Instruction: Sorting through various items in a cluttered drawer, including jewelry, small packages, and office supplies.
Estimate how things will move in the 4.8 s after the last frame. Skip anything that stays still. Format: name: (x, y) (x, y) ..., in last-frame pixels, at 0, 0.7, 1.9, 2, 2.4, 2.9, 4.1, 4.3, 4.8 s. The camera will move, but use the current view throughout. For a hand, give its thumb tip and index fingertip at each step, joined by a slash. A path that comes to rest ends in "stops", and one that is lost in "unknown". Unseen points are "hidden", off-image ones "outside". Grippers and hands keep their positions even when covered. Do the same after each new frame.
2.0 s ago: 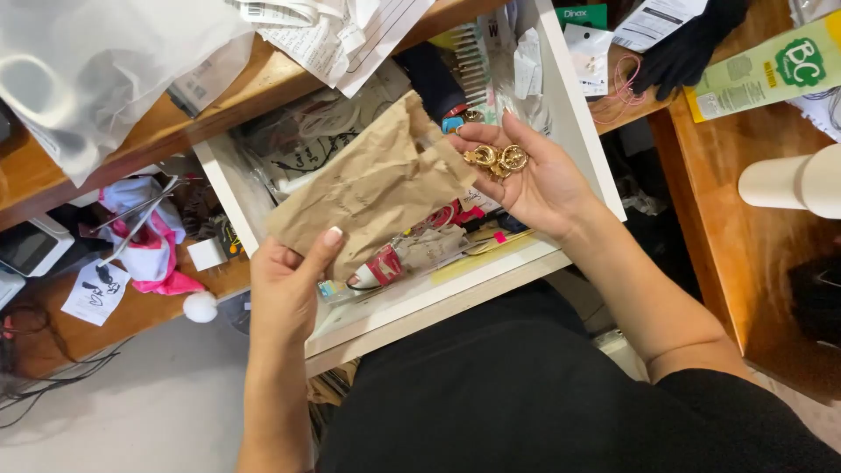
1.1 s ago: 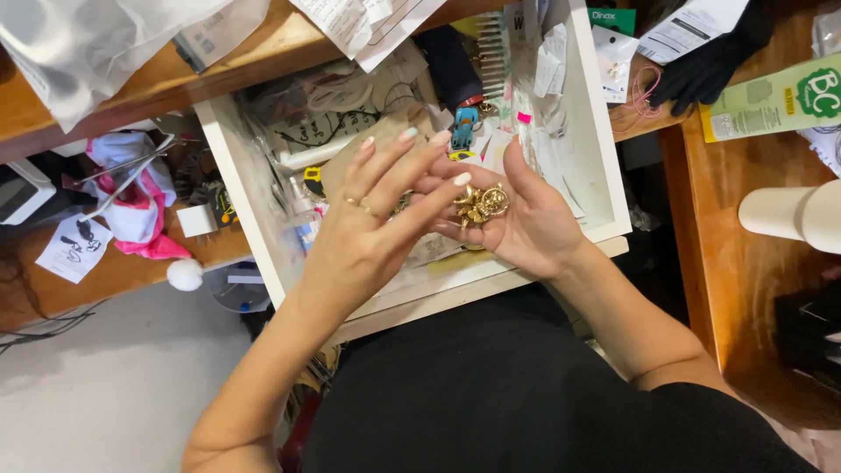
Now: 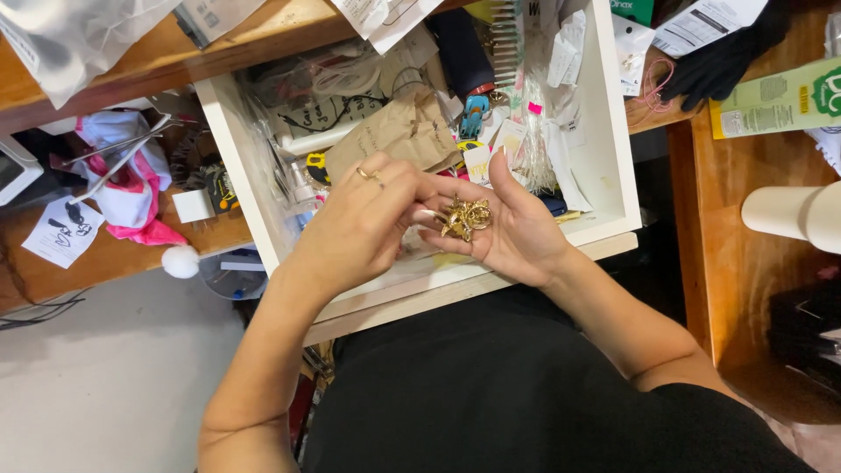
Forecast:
bunch of gold jewelry: (465, 218) (476, 201) (477, 193) (480, 193) (481, 189) (481, 189) (472, 213) (486, 211) (613, 172)
navy thread cone: (463, 55) (463, 55) (463, 55) (463, 55) (463, 55) (463, 55) (463, 55) (463, 55) (459, 29)
left hand: (427, 205)/(427, 209) (488, 231)/(489, 210) (505, 279)/(509, 213) (494, 279)/(503, 221) (496, 277)/(500, 245) (466, 231)/(462, 205) (378, 171)/(387, 165) (415, 160)/(418, 145) (486, 118)/(487, 71)
right hand: (501, 152)/(415, 182) (548, 137)/(437, 131) (559, 126)/(442, 112) (566, 126)/(447, 109) (564, 122)/(450, 103) (562, 124)/(447, 105) (483, 162)/(430, 154) (502, 160)/(449, 153) (668, 138)/(618, 107)

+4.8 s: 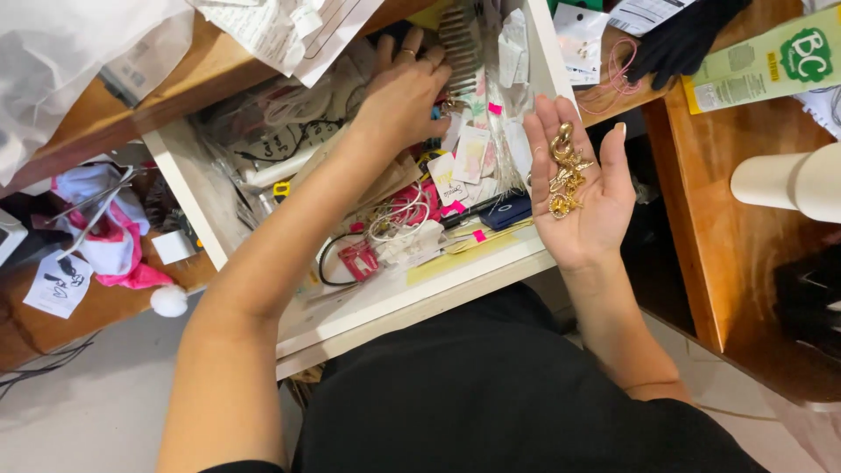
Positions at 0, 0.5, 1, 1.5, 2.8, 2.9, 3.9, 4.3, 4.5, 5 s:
navy thread cone: (405, 39) (408, 42) (357, 75) stops
gold knot earring: hidden (442, 100) (453, 100) (461, 124) stops
left hand: (446, 124)/(441, 77) (435, 116)/(431, 88) (447, 129)/(450, 90) (438, 124)/(440, 116) (437, 130)/(444, 102) (433, 136)/(438, 105) (442, 54)/(433, 56) (399, 111)/(409, 78) (401, 116)/(409, 125) (426, 116)/(425, 109)
right hand: (616, 132)/(561, 106) (620, 127)/(560, 103) (622, 128)/(562, 103) (620, 126)/(561, 102) (607, 123)/(570, 94) (602, 124)/(566, 96) (578, 130)/(544, 102) (599, 132)/(568, 101) stops

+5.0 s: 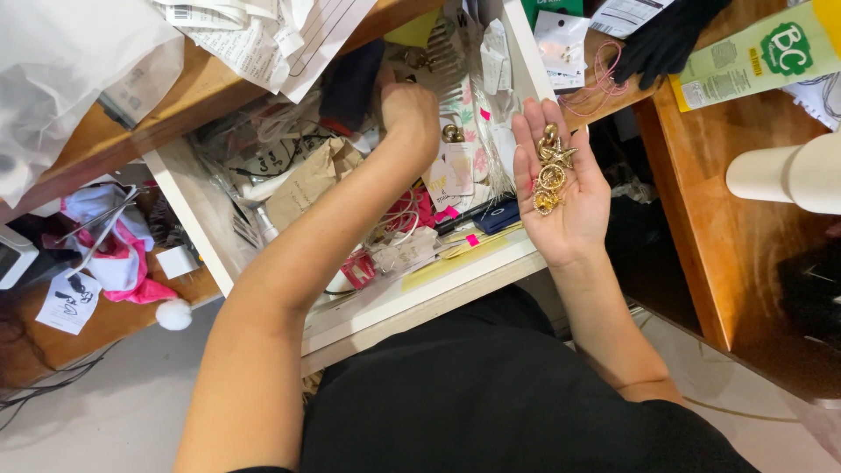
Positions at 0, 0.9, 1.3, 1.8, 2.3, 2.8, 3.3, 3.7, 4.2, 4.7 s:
bunch of gold jewelry: (551, 171) (519, 180) (521, 184) (537, 176) (532, 177) (493, 182) (536, 172) (537, 171) (531, 177) (530, 177)
navy thread cone: (350, 88) (350, 88) (350, 88) (350, 88) (350, 88) (350, 88) (350, 88) (350, 88) (350, 88) (334, 78)
gold knot earring: (452, 134) (452, 134) (452, 134) (452, 134) (443, 139) (474, 154) hidden hidden hidden hidden
pale wide-tooth comb: (447, 58) (447, 58) (447, 58) (447, 58) (447, 58) (447, 58) (447, 58) (455, 65) (455, 67) (437, 75)
left hand: (418, 124)/(417, 118) (469, 122)/(478, 97) (458, 151)/(450, 158) (414, 164)/(398, 170) (441, 136)/(437, 131) (481, 136)/(449, 130) (395, 106)/(408, 103) (421, 90)/(448, 63) (428, 78)/(430, 51) (361, 110)/(396, 73)
right hand: (580, 132)/(547, 105) (545, 135)/(504, 115) (546, 142)/(503, 127) (564, 127)/(523, 122) (556, 131)/(520, 126) (517, 140)/(482, 131) (550, 129)/(532, 139) (551, 128)/(533, 140) (546, 130)/(527, 142) (546, 127)/(525, 141)

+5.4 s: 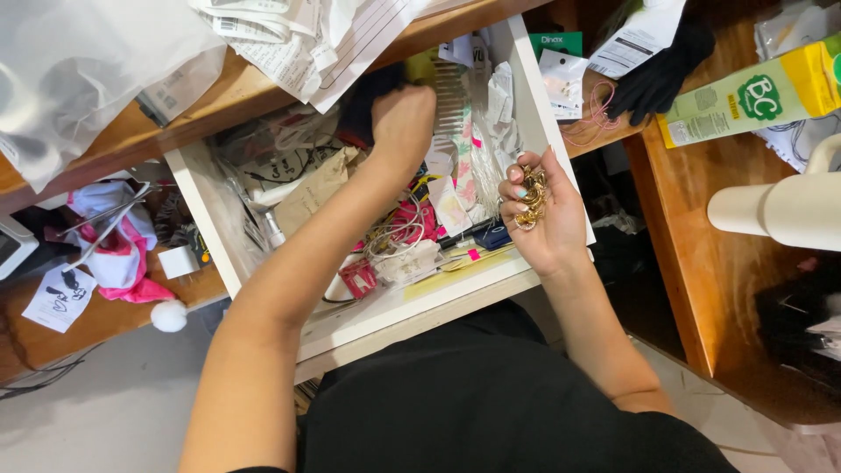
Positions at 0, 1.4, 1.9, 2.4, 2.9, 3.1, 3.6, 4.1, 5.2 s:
brown paper bag: (313, 192) (313, 192) (313, 192) (313, 192) (313, 192) (313, 192) (313, 192) (345, 193) (374, 264)
bunch of gold jewelry: (531, 197) (514, 185) (520, 186) (518, 188) (508, 182) (485, 182) (469, 212) (485, 207) (447, 287)
left hand: (414, 110)/(418, 120) (437, 97)/(422, 97) (430, 132)/(420, 139) (430, 99)/(431, 89) (413, 141)/(410, 174) (436, 150)/(434, 140) (425, 230)/(426, 211) (371, 246)/(309, 163) (394, 295)/(351, 221)
right hand: (549, 154)/(522, 159) (518, 134)/(500, 155) (522, 139)/(506, 157) (520, 139)/(505, 158) (513, 134)/(491, 151) (500, 140)/(462, 132) (490, 168)/(444, 149) (486, 172)/(463, 154) (423, 306)/(394, 300)

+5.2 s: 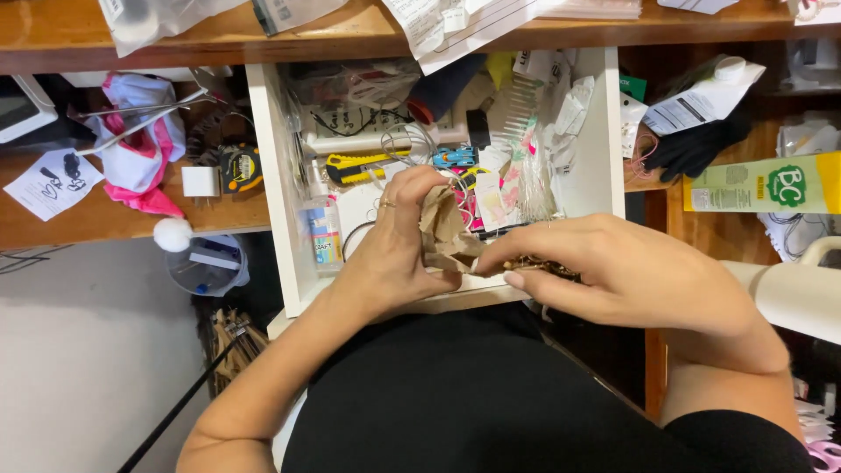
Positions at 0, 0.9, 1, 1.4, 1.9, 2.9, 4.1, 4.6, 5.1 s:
brown paper bag: (447, 234) (456, 251) (451, 243) (461, 244) (429, 262) (430, 227) hidden hidden hidden
left hand: (450, 269)/(445, 186) (448, 301)/(456, 199) (435, 296)/(434, 195) (431, 284)/(442, 196) (433, 304)/(464, 211) (449, 271)/(428, 175) (404, 189)/(396, 149) (392, 173)/(387, 157) (397, 183)/(382, 150)
right hand: (517, 278)/(479, 268) (498, 295)/(485, 279) (504, 286)/(486, 271) (540, 282)/(516, 261) (479, 266)/(471, 274) (475, 219)/(451, 213) unknown

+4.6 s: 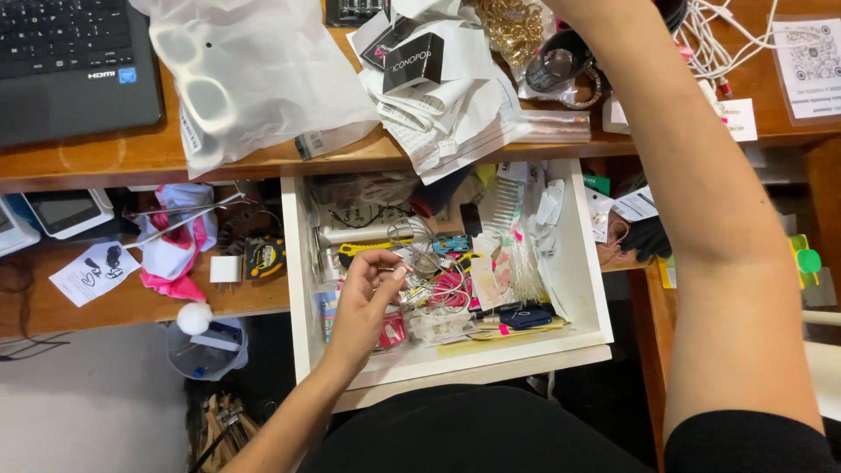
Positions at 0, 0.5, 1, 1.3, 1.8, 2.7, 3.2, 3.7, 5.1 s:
tangled white cable: (427, 269) (427, 269) (427, 269) (413, 265) (383, 260) (386, 254) stops
pink fabric hair tie: (449, 288) (449, 288) (449, 288) (447, 302) (399, 286) (390, 287) hidden hidden hidden
card with pastel hair clips: (490, 282) (490, 282) (490, 282) (490, 282) (483, 290) (495, 278) (475, 246) (450, 245) hidden
white tag with gold lettering: hidden hidden hidden hidden hidden (477, 275) (485, 274) (484, 244) (437, 239)
white earring card with lettering: hidden hidden (438, 321) (438, 321) (438, 321) (447, 318) (421, 317) (421, 317) (430, 313)
left hand: (399, 272)/(394, 257) (404, 282)/(391, 254) (447, 321)/(445, 253) (419, 336)/(436, 293) (370, 291)/(369, 279) (424, 329)/(432, 322) (468, 271)/(462, 218) (457, 257)/(453, 226) (430, 240)/(427, 225)

